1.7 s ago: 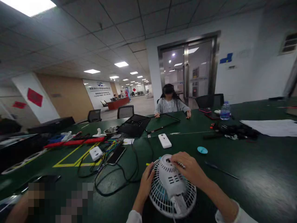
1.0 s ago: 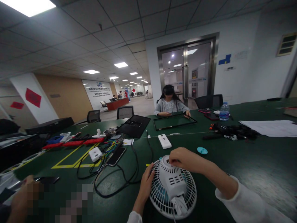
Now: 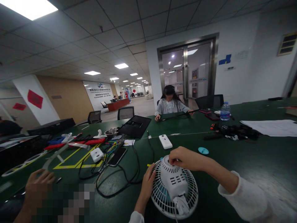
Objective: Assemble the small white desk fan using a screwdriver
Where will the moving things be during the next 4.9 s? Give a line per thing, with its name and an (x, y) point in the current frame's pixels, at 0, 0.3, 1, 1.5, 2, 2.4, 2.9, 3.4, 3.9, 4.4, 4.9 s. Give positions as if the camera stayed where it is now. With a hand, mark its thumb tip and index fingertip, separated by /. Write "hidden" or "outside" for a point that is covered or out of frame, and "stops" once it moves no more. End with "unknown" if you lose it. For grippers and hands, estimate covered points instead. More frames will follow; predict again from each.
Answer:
purple-handled screwdriver: hidden hidden hidden (211, 137) (179, 151) (177, 151) stops
right hand: (175, 163)/(172, 168) (193, 151)/(189, 153) (212, 161)/(205, 162) (216, 134)/(220, 130) (179, 145)/(177, 138) (176, 146)/(173, 138) (176, 147)/(172, 140) (176, 147)/(173, 141) (178, 146)/(172, 139) (177, 148)/(170, 141) (175, 148)/(169, 141)

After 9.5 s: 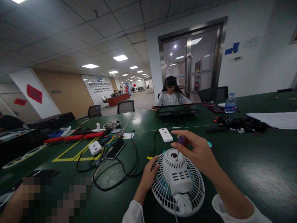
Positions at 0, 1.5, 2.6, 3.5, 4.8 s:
purple-handled screwdriver: (179, 147) (182, 146) (183, 144) (185, 145) (185, 146)
right hand: (172, 143)/(170, 134) (176, 141)/(177, 137) (175, 142)/(176, 135) (174, 143)/(178, 141) (174, 145)/(178, 142)

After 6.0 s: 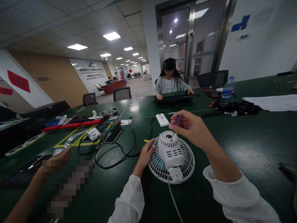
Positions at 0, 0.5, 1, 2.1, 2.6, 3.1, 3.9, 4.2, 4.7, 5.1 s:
small white desk fan: (171, 157) (171, 157) (170, 158) (173, 157) (171, 159) (167, 163) stops
purple-handled screwdriver: (175, 126) (181, 120) (216, 130) (202, 150) stops
round turquoise fan knob: (205, 123) (205, 123) (205, 123) (192, 124) (173, 149) hidden hidden hidden hidden hidden
left hand: (154, 146)/(155, 140) (155, 146)/(155, 140) (155, 145)/(155, 140) (155, 146)/(155, 139) (152, 147)/(154, 141) (149, 150)/(151, 143) (149, 149)/(150, 141) unknown
right hand: (169, 127)/(171, 121) (176, 120)/(180, 117) (208, 134)/(209, 133) (194, 123)/(192, 124) (182, 136)/(181, 142) (173, 121)/(175, 118) (163, 141)/(159, 142) (162, 141)/(159, 143) (161, 142)/(160, 143) (160, 139)/(159, 137)

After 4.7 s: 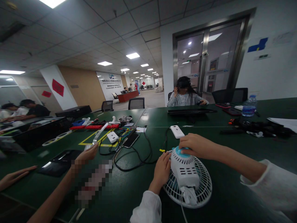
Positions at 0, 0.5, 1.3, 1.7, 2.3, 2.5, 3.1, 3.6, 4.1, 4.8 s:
right hand: (182, 151)/(180, 152) (182, 149)/(179, 146) (180, 149)/(176, 148) (189, 153)/(180, 153) (188, 155)/(179, 152) (187, 155)/(180, 151) (182, 156)/(181, 151) (179, 151)/(183, 151) (178, 147)/(183, 150) (176, 160)/(177, 147)

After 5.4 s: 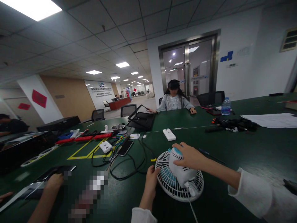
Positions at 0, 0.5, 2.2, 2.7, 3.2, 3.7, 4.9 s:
small white desk fan: (180, 174) (184, 173) (250, 151) (248, 149) (244, 141) (244, 143) (203, 142)
round turquoise fan knob: (178, 151) (185, 149) hidden (286, 162) (280, 167) (280, 168) hidden
left hand: (158, 168)/(156, 165) (170, 172)/(168, 169) (259, 157)/(251, 139) (253, 150)/(247, 136) (247, 147)/(245, 133) (247, 147)/(247, 135) (195, 142)/(189, 139)
right hand: (175, 162)/(172, 147) (181, 160)/(178, 145) (281, 167)/(277, 167) (283, 160)/(283, 162) (288, 159)/(285, 158) (291, 166)/(284, 162) (274, 161)/(265, 161)

